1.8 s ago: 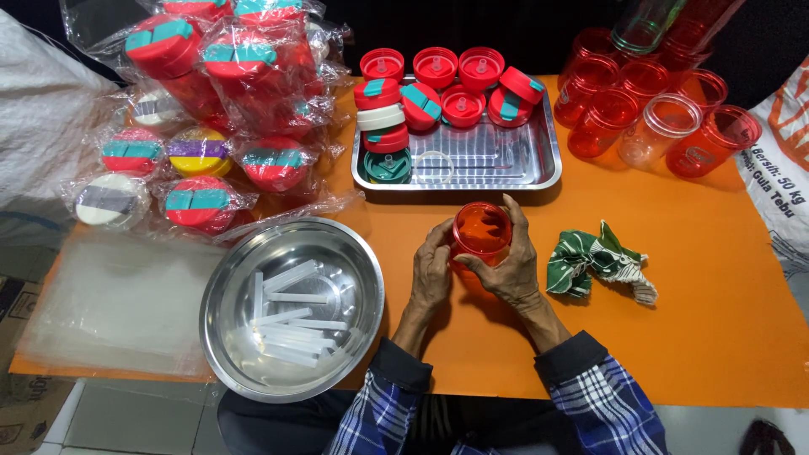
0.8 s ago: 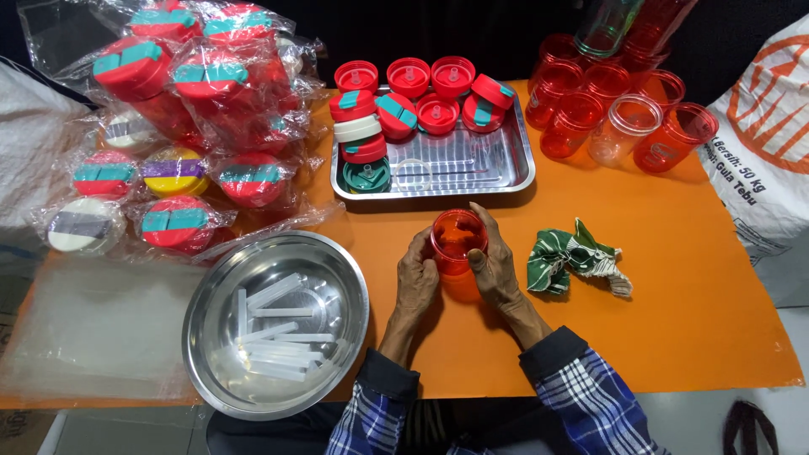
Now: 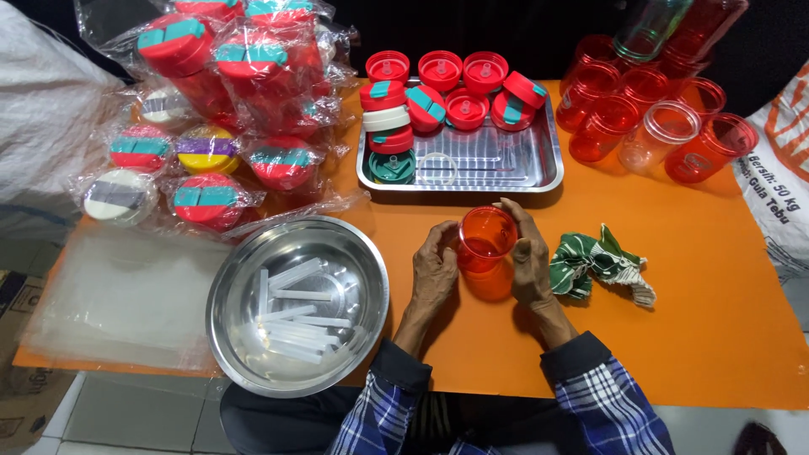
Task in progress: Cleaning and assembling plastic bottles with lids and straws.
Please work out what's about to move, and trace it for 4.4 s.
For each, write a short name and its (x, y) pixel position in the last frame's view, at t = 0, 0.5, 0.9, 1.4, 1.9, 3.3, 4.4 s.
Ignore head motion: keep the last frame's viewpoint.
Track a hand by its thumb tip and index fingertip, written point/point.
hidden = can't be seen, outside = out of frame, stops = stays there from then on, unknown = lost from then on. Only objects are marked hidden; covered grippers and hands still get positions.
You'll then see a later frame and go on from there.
translucent red plastic bottle: (485, 240) (483, 240) (486, 240) (483, 241) (487, 237) (571, 236) (571, 236)
left hand: (448, 253)/(458, 221) (451, 258)/(447, 225) (455, 273)/(453, 240) (450, 283)/(458, 223) (460, 273)/(473, 215) (392, 162)/(381, 139) (370, 130)/(357, 99)
right hand: (528, 245)/(502, 200) (503, 222)/(501, 195) (488, 223)/(497, 198) (478, 227)/(489, 199) (467, 255)/(487, 190) (433, 176)/(437, 156) (367, 103)/(392, 83)

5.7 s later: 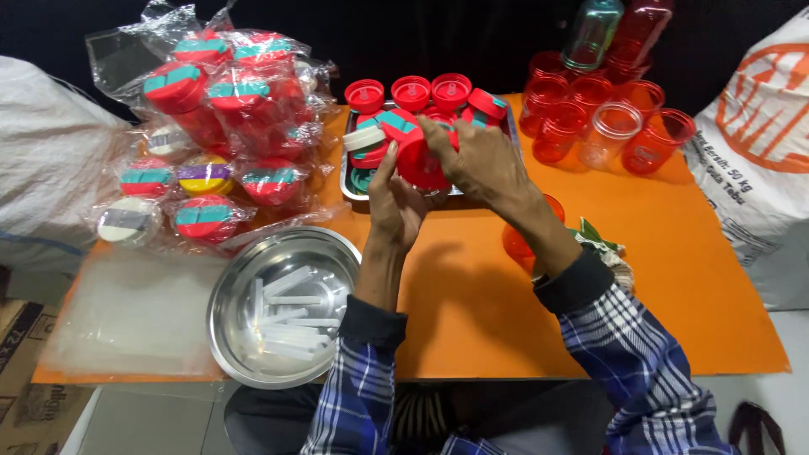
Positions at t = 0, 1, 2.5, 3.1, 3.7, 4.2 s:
green and white patterned cloth: (602, 257) (580, 265) (418, 228) (408, 230) (419, 217) (426, 222)
red lid with teal flip tabs: (411, 144) (428, 238) (404, 229) (422, 225) (421, 242) (411, 236)
left hand: (390, 142)/(421, 139) (403, 226)/(421, 224) (380, 216)/(406, 212) (389, 217)/(416, 210) (399, 223)/(424, 213) (388, 219)/(414, 213)
right hand: (422, 125)/(450, 144) (561, 289)/(574, 261) (413, 261)/(423, 251) (438, 235)/(430, 218) (440, 228)/(428, 217) (424, 233)/(427, 225)

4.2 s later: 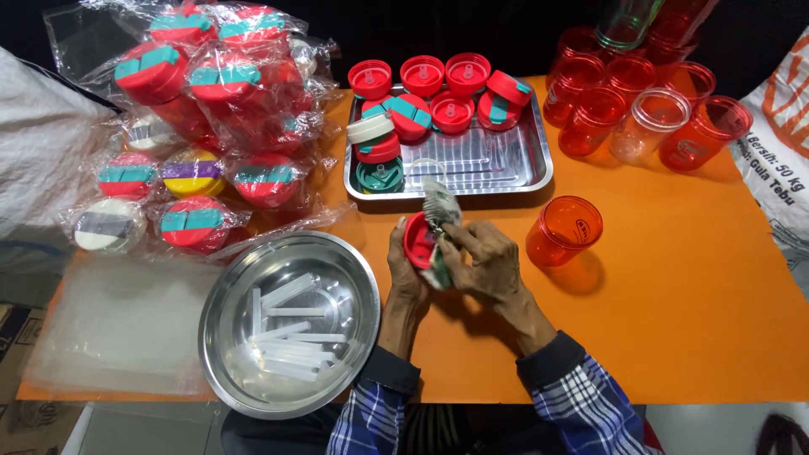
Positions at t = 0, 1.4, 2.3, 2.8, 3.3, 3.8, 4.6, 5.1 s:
green and white patterned cloth: (441, 227) (429, 210) (420, 232) (434, 226) (472, 210) (449, 223) (429, 225) (413, 289)
red lid with teal flip tabs: (423, 241) (425, 241) (411, 239) (440, 251) (438, 244) (417, 238) (428, 245) (432, 232)
left hand: (396, 222)/(425, 214) (389, 222)/(420, 215) (382, 219)/(423, 207) (417, 231)/(441, 226) (406, 220)/(436, 221) (380, 224)/(414, 217) (404, 226)/(431, 214) (389, 221)/(428, 216)
right hand: (439, 241)/(442, 232) (462, 225)/(460, 222) (430, 265)/(433, 243) (456, 232)/(450, 201) (481, 221)/(485, 215) (451, 246)/(464, 257) (447, 231)/(439, 220) (421, 265)/(427, 253)

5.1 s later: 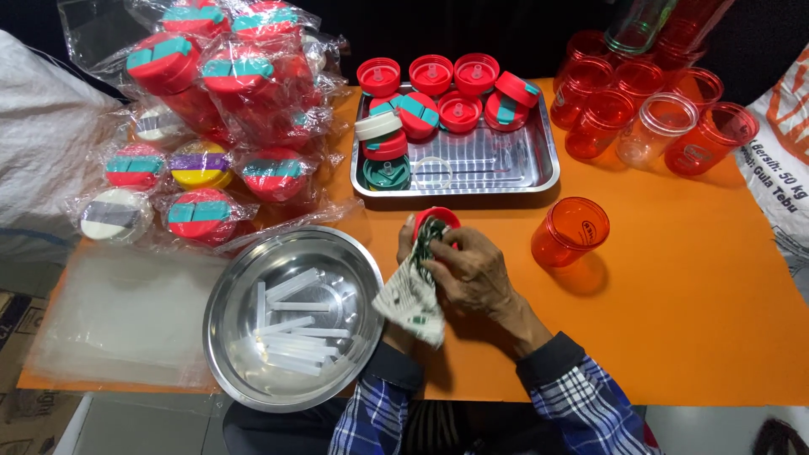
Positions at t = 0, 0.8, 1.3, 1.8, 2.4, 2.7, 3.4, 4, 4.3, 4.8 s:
green and white patterned cloth: (416, 286) (438, 232) (429, 263) (469, 203) (426, 199) (447, 223) (453, 222) (451, 274) (437, 289) (433, 285)
red lid with teal flip tabs: (436, 229) (442, 248) (421, 229) (434, 231) (437, 235) (439, 237) (426, 248) (437, 255) (431, 251) (422, 242)
left hand: (394, 216)/(433, 213) (401, 220)/(443, 228) (389, 219)/(431, 227) (446, 230)/(438, 212) (418, 223)/(431, 214) (408, 219)/(431, 224) (392, 221)/(436, 202) (421, 229)/(436, 215) (420, 226)/(443, 235) (405, 221)/(436, 216)
right hand: (424, 261)/(430, 250) (457, 231)/(456, 227) (442, 246)/(445, 243) (472, 223)/(464, 201) (442, 240)/(445, 209) (478, 217)/(463, 208) (439, 235)/(440, 232) (446, 234)/(445, 225) (420, 256)/(423, 228) (446, 234)/(441, 218)

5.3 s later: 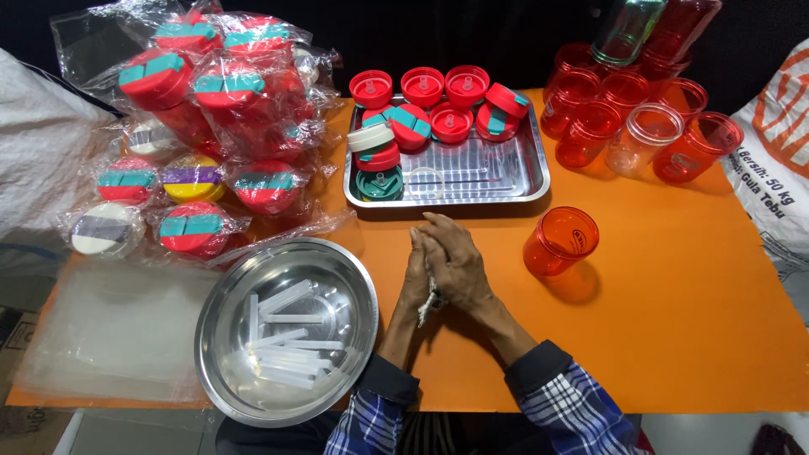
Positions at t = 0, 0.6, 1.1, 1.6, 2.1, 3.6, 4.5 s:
green and white patterned cloth: (430, 301) (430, 294) (434, 321) (452, 280) (451, 354) (627, 308) (627, 308)
red lid with teal flip tabs: (416, 248) (417, 245) (427, 250) (435, 255) (434, 255) (445, 274) (445, 274)
left hand: (403, 229)/(435, 230) (383, 219)/(413, 247) (408, 227)/(447, 230) (398, 235)/(440, 226) (401, 238)/(428, 228) (353, 324)/(349, 312) (290, 331)/(278, 297)
right hand: (424, 241)/(420, 227) (437, 253)/(436, 228) (416, 261)/(413, 236) (465, 223)/(452, 211) (439, 310)/(441, 278) (404, 326)/(395, 309) (311, 315)/(316, 310)

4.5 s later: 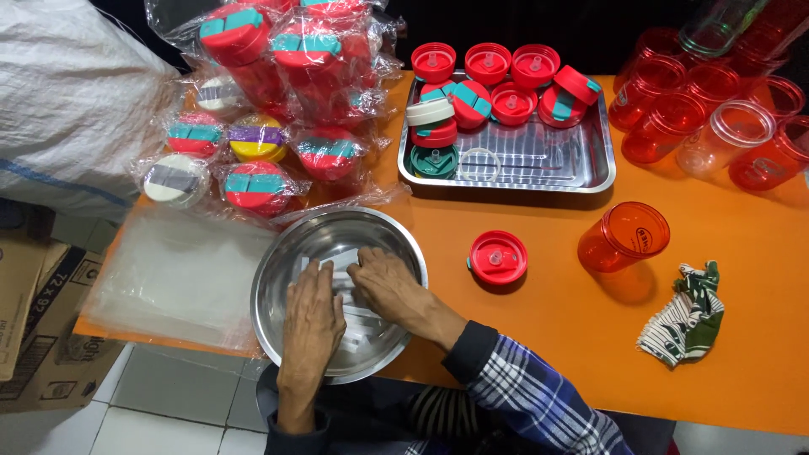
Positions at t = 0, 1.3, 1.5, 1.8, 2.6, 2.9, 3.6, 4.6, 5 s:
red lid with teal flip tabs: (498, 258) (497, 239) (498, 236) (495, 233) stops
translucent white plastic straw: (344, 284) (522, 190) (524, 187) (523, 191) (510, 209) (509, 211) (505, 211) (496, 216) (499, 214)
left hand: (336, 298)/(328, 263) (520, 262)/(483, 217) (522, 260)/(483, 211) (517, 257)/(484, 210) (499, 235)/(494, 224) stops
right hand: (356, 284)/(361, 281) (508, 214)/(508, 200) (509, 211)/(509, 194) (503, 213)/(503, 202) (499, 218)/(500, 209) (493, 221)/(491, 213) (496, 220)/(492, 209) (488, 224)/(496, 220) (492, 226)/(493, 203)

